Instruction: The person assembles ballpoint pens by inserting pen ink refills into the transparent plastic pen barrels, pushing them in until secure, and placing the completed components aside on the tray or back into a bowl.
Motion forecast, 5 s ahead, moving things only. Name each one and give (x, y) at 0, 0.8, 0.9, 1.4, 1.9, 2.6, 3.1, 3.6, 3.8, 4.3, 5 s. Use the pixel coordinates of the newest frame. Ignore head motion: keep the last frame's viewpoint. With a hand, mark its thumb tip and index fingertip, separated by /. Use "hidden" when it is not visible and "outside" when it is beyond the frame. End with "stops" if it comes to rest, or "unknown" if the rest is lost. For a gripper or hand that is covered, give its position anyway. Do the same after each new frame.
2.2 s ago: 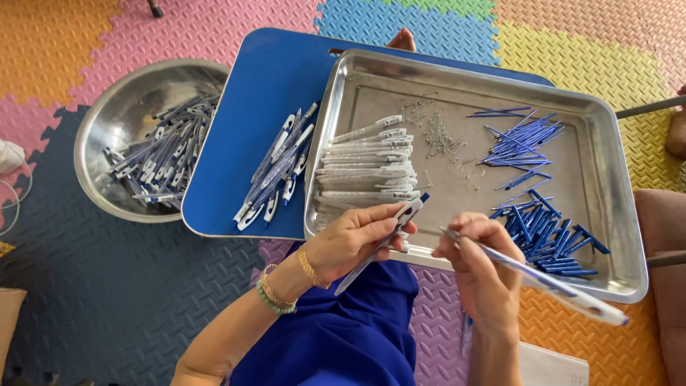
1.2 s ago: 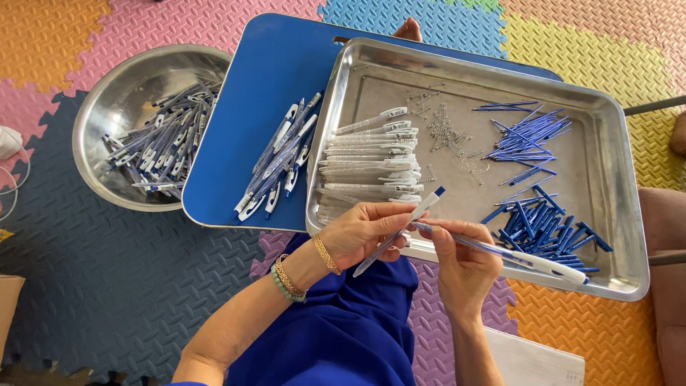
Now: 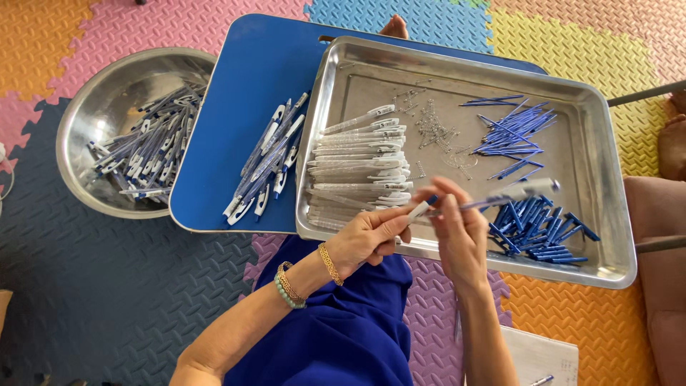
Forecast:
blue and white ballpoint pen: (495, 198) (553, 187) (562, 183) (563, 128) (535, 129) (575, 126) (591, 165) (544, 192) (527, 216) (458, 223) (438, 219)
clear pen barrel with white clip: (394, 227) (396, 248) (400, 245) (410, 157) (424, 131) (365, 115) (357, 118) stops
clear pen barrel with white clip: hidden hidden hidden hidden hidden hidden hidden (237, 158) (231, 158) (287, 199) (357, 216)
thin blue ink refill: hidden (461, 204) (466, 198) (496, 159) (491, 160) hidden hidden hidden hidden hidden hidden
left hand: (406, 217)/(419, 206) (419, 229)/(436, 218) (424, 226)/(441, 214) (426, 152)/(425, 149) (424, 141)/(419, 141) (373, 110)/(378, 117) (267, 140)/(259, 144) (243, 148)/(249, 140) (241, 158)/(236, 152) (297, 201)/(302, 175) (366, 229)/(369, 194)
right hand: (448, 195)/(432, 181) (548, 204)/(556, 193) (537, 200)/(527, 198) (530, 143)/(518, 148) (519, 146)/(506, 151) (547, 145)/(541, 141) (561, 173)/(537, 172) (523, 197)/(492, 203) (487, 204)/(468, 213) (407, 221)/(405, 214) (381, 206)/(387, 205)

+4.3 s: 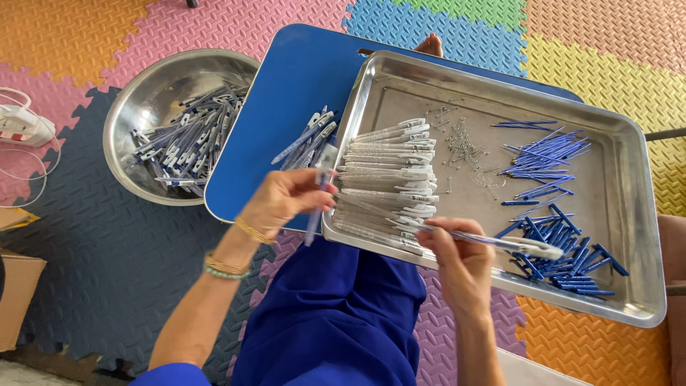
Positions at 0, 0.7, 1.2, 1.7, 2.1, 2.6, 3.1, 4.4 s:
blue and white ballpoint pen: (488, 239) (467, 233) (453, 263) (508, 196) (526, 157) (666, 214) (651, 215) (597, 230)
clear pen barrel with white clip: (319, 198) (385, 222) (388, 227) (406, 234) (430, 227) (430, 237) (478, 216) (452, 118)
blue pen plunger: hidden hidden hidden hidden (479, 191) (591, 226) (578, 226) hidden
left hand: (329, 201)/(336, 177) (392, 236)/(397, 202) (397, 236)/(399, 208) (416, 242)/(424, 214) (441, 235)/(452, 206) (436, 243)/(457, 227) (481, 217)/(486, 218) (469, 124)/(461, 121)
right hand: (435, 232)/(434, 225) (411, 215)/(416, 214) (400, 219)/(409, 224) (454, 195)/(438, 189) (488, 175)/(471, 192) (631, 210)/(609, 220) (617, 211)/(599, 220) (586, 249)/(575, 248)

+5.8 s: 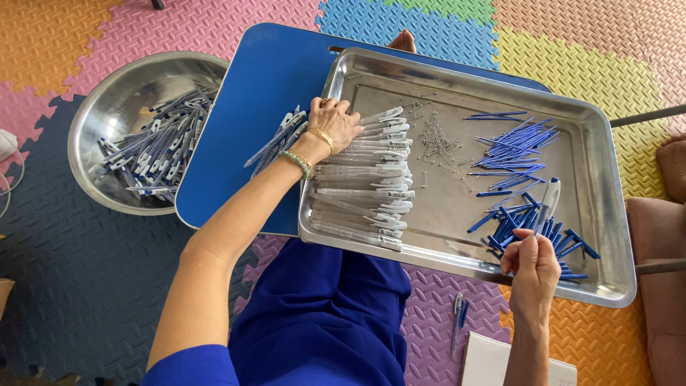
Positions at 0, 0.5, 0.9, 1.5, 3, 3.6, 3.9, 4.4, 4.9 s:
blue and white ballpoint pen: (543, 216) (554, 223) (560, 235) (476, 229) (502, 257) (534, 167) (595, 192) (533, 207) (547, 195)
clear pen barrel with white clip: hidden (275, 139) (285, 146) (388, 221) (396, 224) (405, 234) (401, 236) (432, 202) (462, 156)
blue pen plunger: hidden hidden hidden hidden hidden (476, 196) (558, 217) hidden hidden
left hand: (362, 127)/(353, 126) (280, 143)/(279, 126) (293, 149)/(299, 130) (387, 218)/(402, 210) (401, 222)/(414, 204) (414, 236)/(432, 217) (412, 239)/(430, 221) (440, 199)/(446, 193) (463, 143)/(461, 149)
right hand: (531, 236)/(514, 236) (540, 239)/(521, 238) (564, 244)/(533, 246) (427, 219)/(431, 212) (455, 218)/(439, 226) (508, 175)/(485, 188) (570, 201)/(550, 210) (504, 201)/(472, 195) (501, 195)/(492, 191)

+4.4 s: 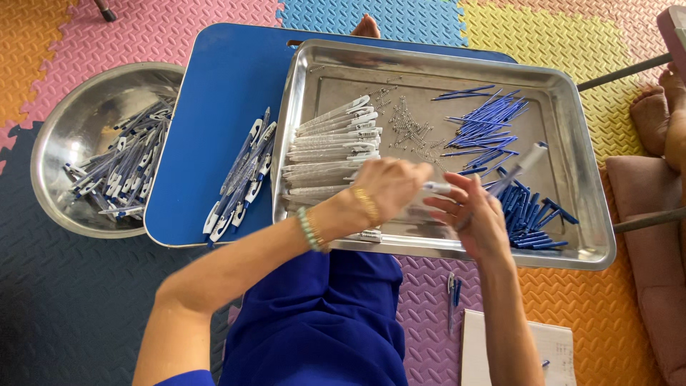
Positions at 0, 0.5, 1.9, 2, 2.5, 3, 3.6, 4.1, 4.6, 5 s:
blue and white ballpoint pen: (506, 180) (520, 166) (485, 184) (489, 192) (466, 156) (560, 192) (571, 212) (576, 210) (614, 154) (544, 118)
clear pen barrel with white clip: (407, 188) (431, 137) (333, 167) (333, 169) hidden hidden hidden hidden hidden hidden
bunch of blue ink refills: (487, 122) (487, 122) (487, 122) (487, 122) (487, 122) (491, 117) (506, 109) (525, 102) (524, 103) (507, 102)
rectangular steel tray: (437, 151) (437, 151) (437, 151) (437, 151) (437, 151) (435, 151) (425, 152) (414, 144) (409, 153) (417, 162)
left hand: (414, 183)/(420, 176) (431, 124)/(429, 130) (337, 191)/(344, 180) (336, 193)/(342, 183) (345, 192)/(347, 161) (467, 164)/(455, 100) (484, 123)/(480, 94) (501, 122)/(506, 94) (502, 117)/(505, 94) (420, 61)/(425, 29)
right hand: (477, 177)/(446, 176) (476, 172)/(466, 168) (484, 179)/(477, 173) (490, 187)/(490, 183) (479, 152)/(469, 131) (552, 189)/(562, 167) (559, 196)/(565, 181) (558, 194)/(564, 178) (573, 150)/(574, 138) (561, 125)/(562, 106)

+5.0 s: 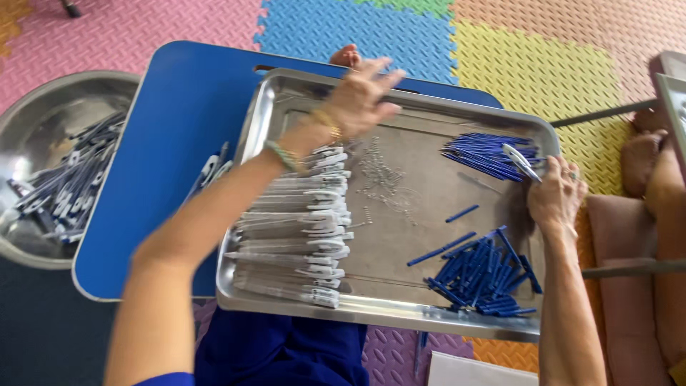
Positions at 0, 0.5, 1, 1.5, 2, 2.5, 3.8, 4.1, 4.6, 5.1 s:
blue and white ballpoint pen: (527, 170) (512, 165) (512, 171) (469, 194) (386, 199) (357, 151) (369, 170) (356, 168) (448, 167) (461, 268)
rectangular steel tray: (394, 202) (409, 203) (413, 201) (408, 204) stops
left hand: (398, 109)/(405, 75) (241, 141)/(251, 125) (305, 112)/(306, 106) (366, 136)/(364, 126) (368, 148)/(371, 148) (346, 169)/(339, 149) (257, 223)/(259, 229) (288, 176)/(285, 173) (246, 182)/(245, 165) (196, 211)/(192, 195)
right hand: (543, 180)/(547, 159) (532, 184)/(538, 147) (525, 184)/(525, 155) (438, 201)/(428, 190) (385, 211)/(384, 205) (360, 163)/(358, 157) (365, 182)/(364, 179) (360, 179)/(363, 170) (425, 164)/(413, 196) (428, 262)/(402, 270)

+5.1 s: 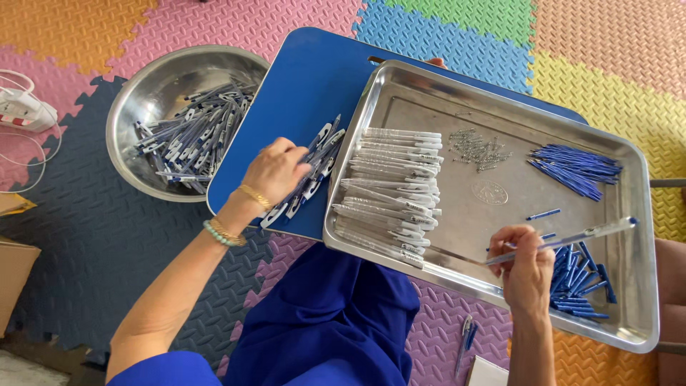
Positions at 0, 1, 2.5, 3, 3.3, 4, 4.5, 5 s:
blue and white ballpoint pen: (563, 241) (444, 242) (443, 321) (490, 224) (591, 222) (597, 258) (610, 201) (626, 207)
clear pen barrel with white clip: (295, 172) (377, 249) (384, 262) (395, 282) (402, 298) (414, 291) (421, 232) (405, 148)
blue pen plunger: hidden hidden hidden (446, 248) (517, 241) hidden hidden hidden
thin blue ink refill: hidden hidden hidden hidden (468, 261) (490, 248) (544, 208) (562, 199)
left hand: (309, 166)/(306, 153) (363, 264)/(370, 244) (397, 263)/(407, 247) (409, 285)/(428, 260) (415, 299)/(441, 271) (430, 291)/(455, 266) (443, 235)/(450, 219) (415, 161)/(428, 163)
right hand: (532, 231)/(496, 242) (401, 242)/(391, 262) (393, 261)/(402, 268) (456, 229)/(438, 242) (560, 228)/(546, 229) (558, 254)/(538, 250) (578, 197)/(562, 204) (598, 200)/(590, 214)

